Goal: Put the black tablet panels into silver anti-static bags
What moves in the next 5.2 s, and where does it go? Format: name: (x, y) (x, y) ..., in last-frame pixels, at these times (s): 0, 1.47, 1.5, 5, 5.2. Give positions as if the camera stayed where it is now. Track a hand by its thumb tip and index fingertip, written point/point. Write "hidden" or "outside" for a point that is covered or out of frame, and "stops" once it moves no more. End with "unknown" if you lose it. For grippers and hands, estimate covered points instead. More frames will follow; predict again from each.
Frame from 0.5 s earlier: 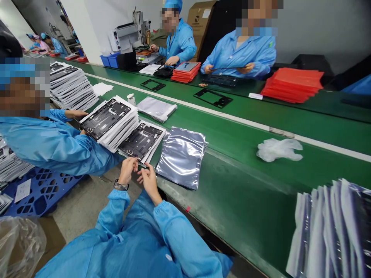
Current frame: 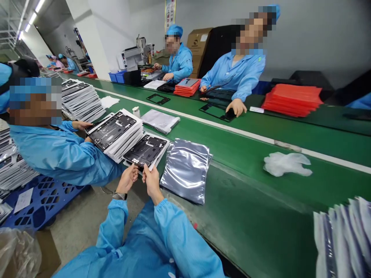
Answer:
black tablet panel: (146, 150) (214, 161) (215, 161) (262, 257) (250, 254)
silver anti-static bag: (185, 170) (185, 170) (185, 170) (208, 174) (208, 169)
white separator sheet: (159, 156) (182, 153) (183, 153) (211, 250) (204, 264)
left hand: (134, 164)/(138, 168) (190, 183)/(193, 178) (191, 184)/(194, 179) (228, 192)/(212, 195) (225, 190)/(214, 195)
right hand: (145, 164)/(146, 167) (214, 206)/(225, 199) (217, 207)/(228, 199) outside outside

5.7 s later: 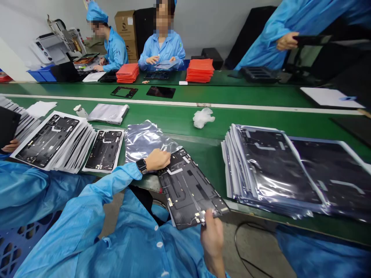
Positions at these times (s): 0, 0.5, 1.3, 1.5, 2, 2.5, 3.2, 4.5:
black tablet panel: (185, 184) (182, 181) (165, 153) (165, 152) (166, 159) (167, 154) (262, 148) (273, 160)
silver anti-static bag: (151, 144) (153, 148) (166, 153) (167, 153) (168, 160) (167, 156) (261, 150) (273, 161)
white separator sheet: (179, 185) (189, 163) (186, 154) (187, 152) (177, 182) (263, 141) (293, 185) hidden
left hand: (170, 158)/(167, 160) (168, 167)/(166, 166) (180, 177)/(176, 175) (179, 175)/(173, 176) (150, 161)/(149, 165) (152, 157)/(150, 155) (231, 140)/(225, 139) (157, 161)/(156, 163)

